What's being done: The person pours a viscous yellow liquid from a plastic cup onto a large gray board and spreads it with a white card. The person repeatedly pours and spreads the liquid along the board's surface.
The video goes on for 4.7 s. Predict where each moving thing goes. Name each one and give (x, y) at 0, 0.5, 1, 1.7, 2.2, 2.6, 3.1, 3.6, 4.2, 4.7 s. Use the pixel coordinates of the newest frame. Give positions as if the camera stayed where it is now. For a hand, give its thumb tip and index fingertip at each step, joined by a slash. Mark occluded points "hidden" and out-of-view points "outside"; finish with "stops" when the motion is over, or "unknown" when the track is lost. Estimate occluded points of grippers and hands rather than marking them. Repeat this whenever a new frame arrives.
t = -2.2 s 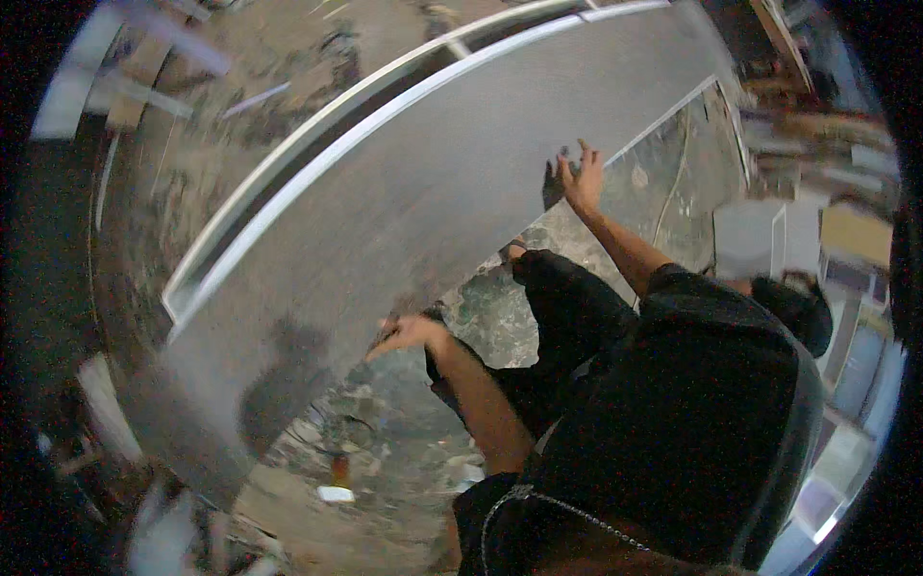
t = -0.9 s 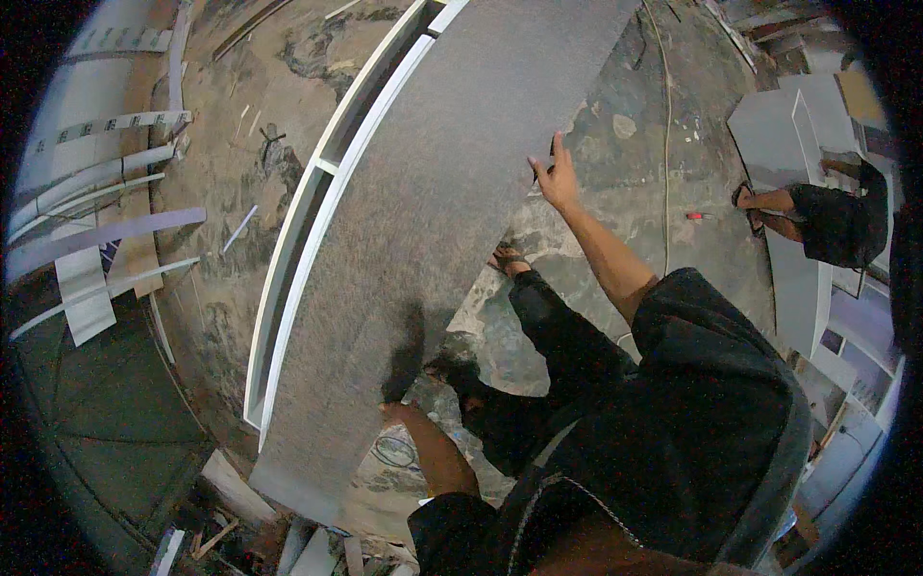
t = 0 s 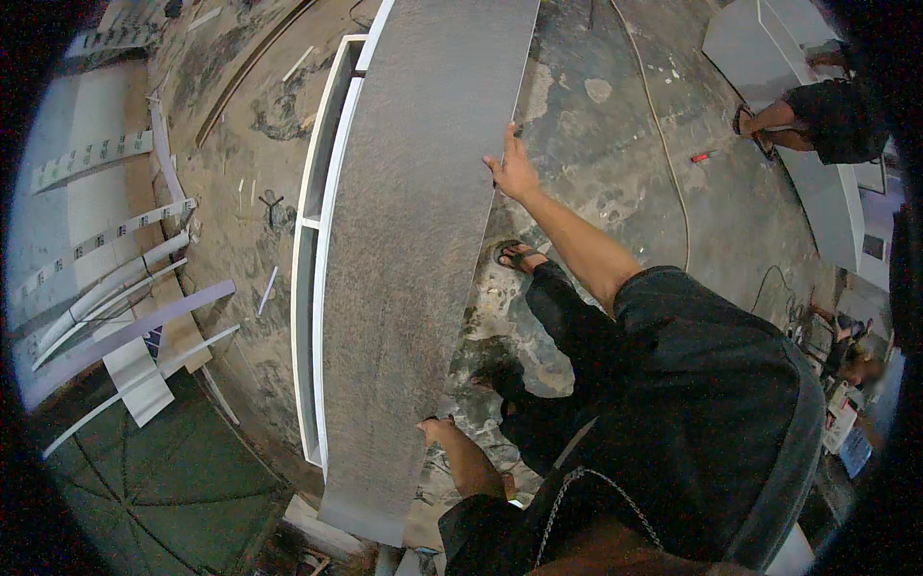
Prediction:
long gray laminate sheet: (408, 223) (404, 222) (415, 221) (407, 230) (405, 221) (412, 218) (389, 260) stops
left hand: (446, 415)/(420, 421) (450, 419)/(422, 423) (457, 425)/(431, 423) (453, 412)/(424, 421) (416, 430)/(426, 427) (414, 448)/(423, 445) (552, 446)/(542, 444) (626, 479)/(621, 478) (581, 545)/(579, 546) (532, 495)/(522, 495)
right hand: (481, 161)/(514, 123) (480, 165)/(507, 122) (487, 165)/(507, 120) (483, 166)/(504, 119) (485, 169)/(508, 122) (486, 176)/(507, 131) (573, 352)/(557, 340) (550, 461)/(545, 462) (532, 558)/(532, 556) (512, 496)/(502, 484)

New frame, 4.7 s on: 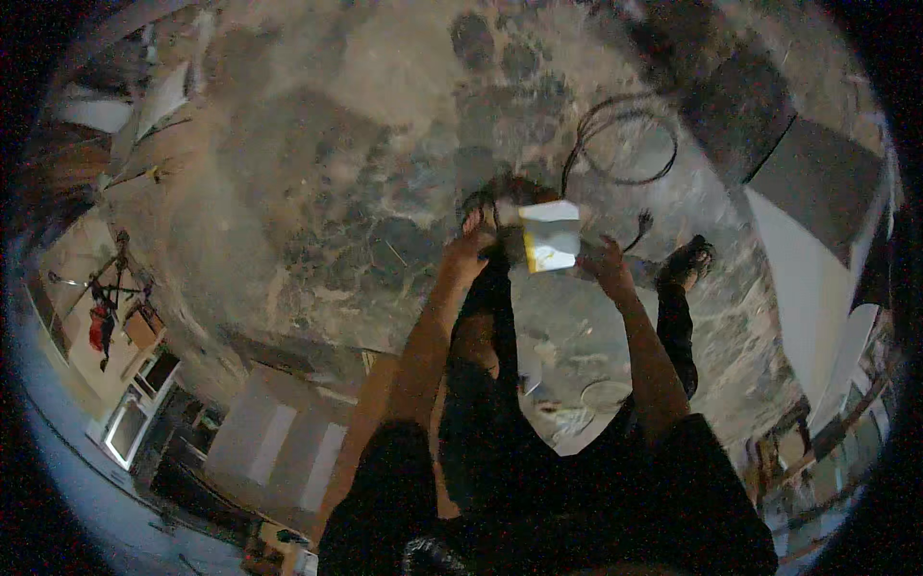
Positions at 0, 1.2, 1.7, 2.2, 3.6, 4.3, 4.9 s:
yellow-stained plastic cup: (531, 242) hidden hidden hidden (841, 411) (834, 415) (838, 388)
white spreader card: (549, 236) (815, 524) (839, 492) (838, 485) (789, 438) (802, 431) (804, 428)
left hand: (486, 265)/(481, 237) (788, 463)/(799, 442) (832, 469)/(830, 455) (826, 465)/(828, 447) (830, 413)/(844, 395) (824, 417)/(839, 401) (832, 395)/(841, 380)
right hand: (574, 268)/(592, 240) (797, 513)/(813, 513) (824, 489)/(832, 488) (831, 477)/(838, 473) (780, 438)/(777, 438) (795, 428)/(792, 426) (796, 427)/(794, 424)

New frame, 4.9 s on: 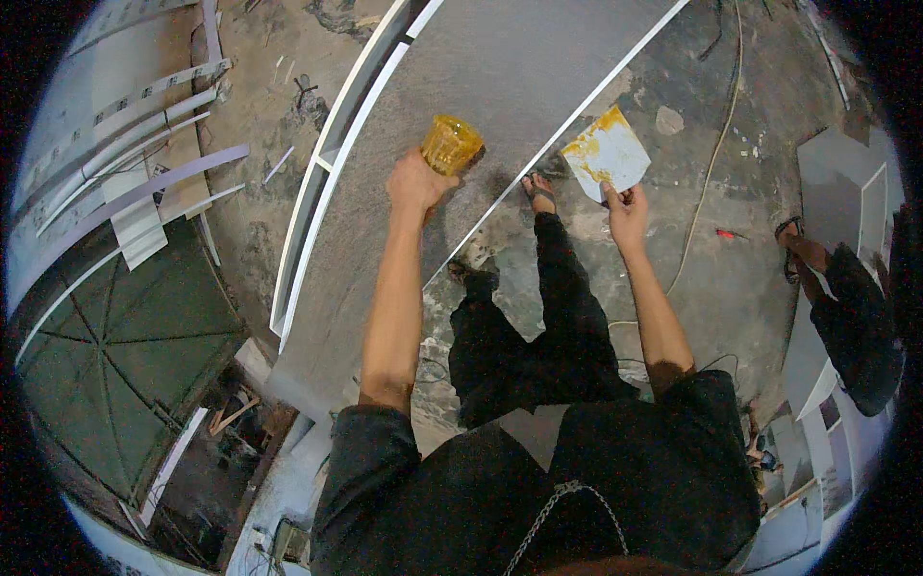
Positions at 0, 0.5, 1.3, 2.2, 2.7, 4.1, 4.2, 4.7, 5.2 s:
yellow-stained plastic cup: (441, 153) (433, 133) (427, 118) (313, 264) (305, 332) (294, 412) (288, 419) (341, 464) (429, 398)
white spreader card: (606, 156) (612, 164) (613, 166) (602, 158) (557, 239) (295, 360) (300, 337) (345, 325) (391, 343)
left hand: (454, 183)/(423, 156) (441, 160)/(414, 134) (431, 146)/(403, 121) (330, 282)/(303, 276) (322, 342)/(302, 336) (301, 410)/(294, 406) (297, 418)/(290, 414) (342, 454)/(345, 457) (432, 390)/(441, 390)
right hand: (604, 184)/(611, 173) (610, 191)/(615, 183) (613, 193)/(618, 186) (610, 185)/(615, 173) (565, 261)/(575, 245) (290, 352)/(289, 356) (300, 333)/(297, 332) (354, 323)/(346, 321) (391, 355)/(388, 342)

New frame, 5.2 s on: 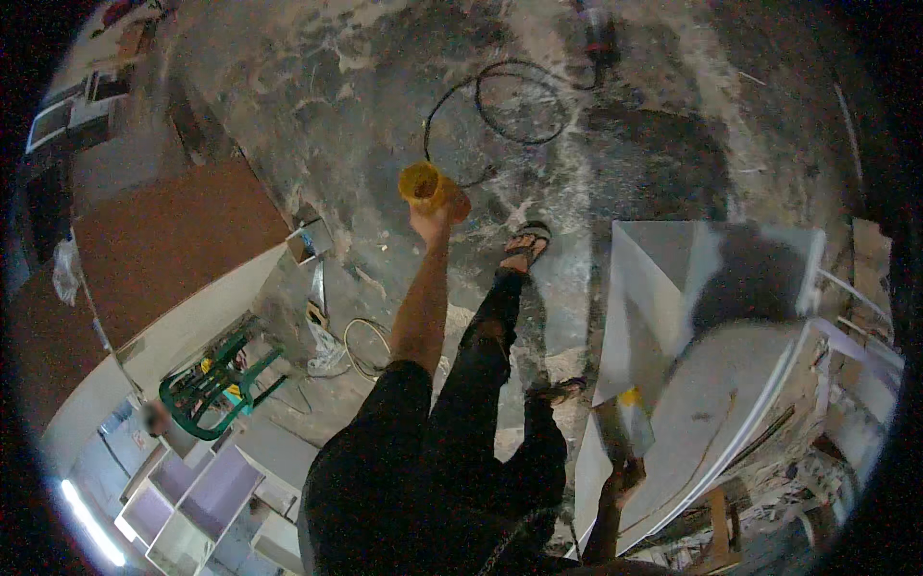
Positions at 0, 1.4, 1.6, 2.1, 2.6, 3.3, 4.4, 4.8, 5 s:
long gray laminate sheet: (678, 461) (678, 461) (678, 461) (678, 461) (678, 461) (624, 477) (627, 490) stops
yellow-stained plastic cup: (430, 190) (491, 195) stops
white spreader card: (623, 426) (589, 480) (614, 504) (588, 507) (588, 511) (597, 513) (614, 503) (619, 501) (608, 505)
left hand: (438, 190)/(418, 181) (519, 358)/(523, 335) (591, 436)/(614, 419) (589, 476)/(610, 476) (585, 483)/(602, 480) (603, 489)/(619, 487) (650, 481)/(663, 480) stops
right hand: (618, 447)/(627, 438) (578, 491)/(588, 474) (604, 513)/(612, 501) (575, 509)/(591, 509) (576, 513)/(591, 514) (585, 516)/(601, 517) (606, 506)/(618, 503) (608, 506)/(622, 503) (599, 509)/(614, 505)

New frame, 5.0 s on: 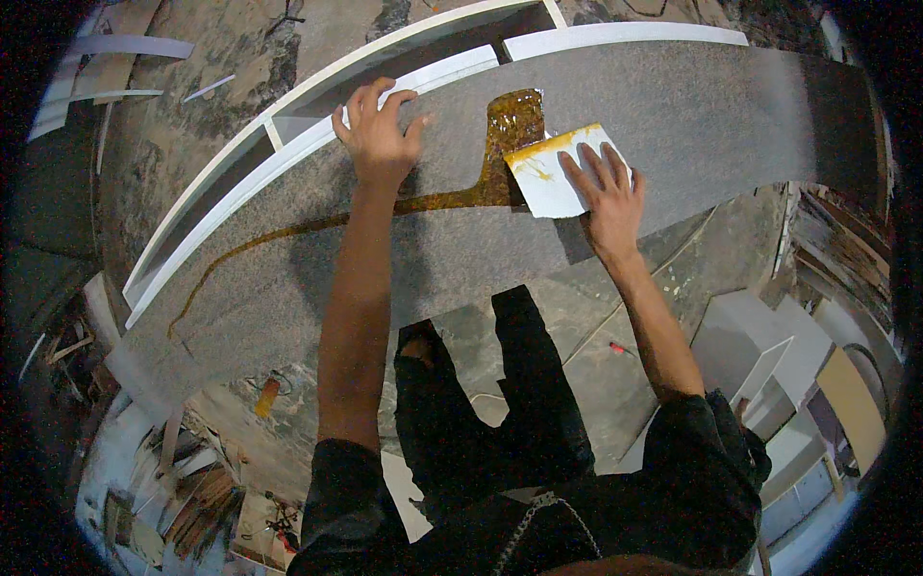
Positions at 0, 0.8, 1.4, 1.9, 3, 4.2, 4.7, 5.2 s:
white spreader card: (567, 171) (554, 122) (550, 147) (540, 106) (543, 96) (532, 95) (527, 92) (524, 101)
right hand: (592, 187)/(565, 153) (581, 142)/(555, 105) (577, 160)/(550, 128) (569, 124)/(540, 92) (570, 112)/(544, 83) (566, 118)/(535, 82) (563, 112)/(532, 82) (555, 113)/(527, 85)

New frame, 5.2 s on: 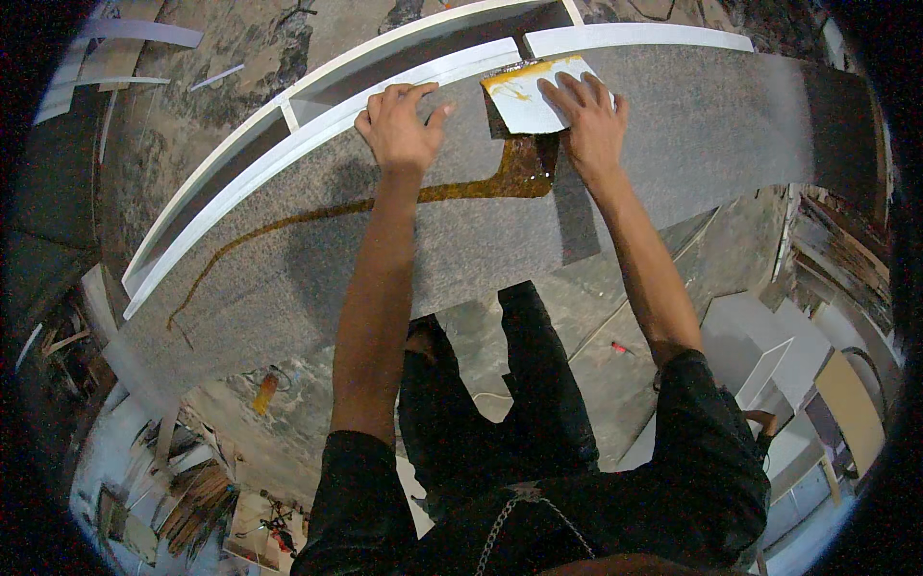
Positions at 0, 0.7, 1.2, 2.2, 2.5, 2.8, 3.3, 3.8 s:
white spreader card: (542, 95) (539, 114) (556, 115) (577, 317) (582, 305) (504, 145) (499, 101) (503, 117)
left hand: (448, 111)/(434, 89) (450, 111)/(435, 88) (447, 108)/(437, 87) (446, 95)/(432, 74) (415, 106)/(405, 81) (365, 124)/(356, 111) stops
right hand: (571, 108)/(545, 80) (571, 125)/(545, 97) (593, 126)/(566, 103) (604, 328)/(591, 306) (587, 318)/(588, 289) (543, 164)/(520, 129) (534, 116)/(508, 86) (534, 134)/(508, 105)

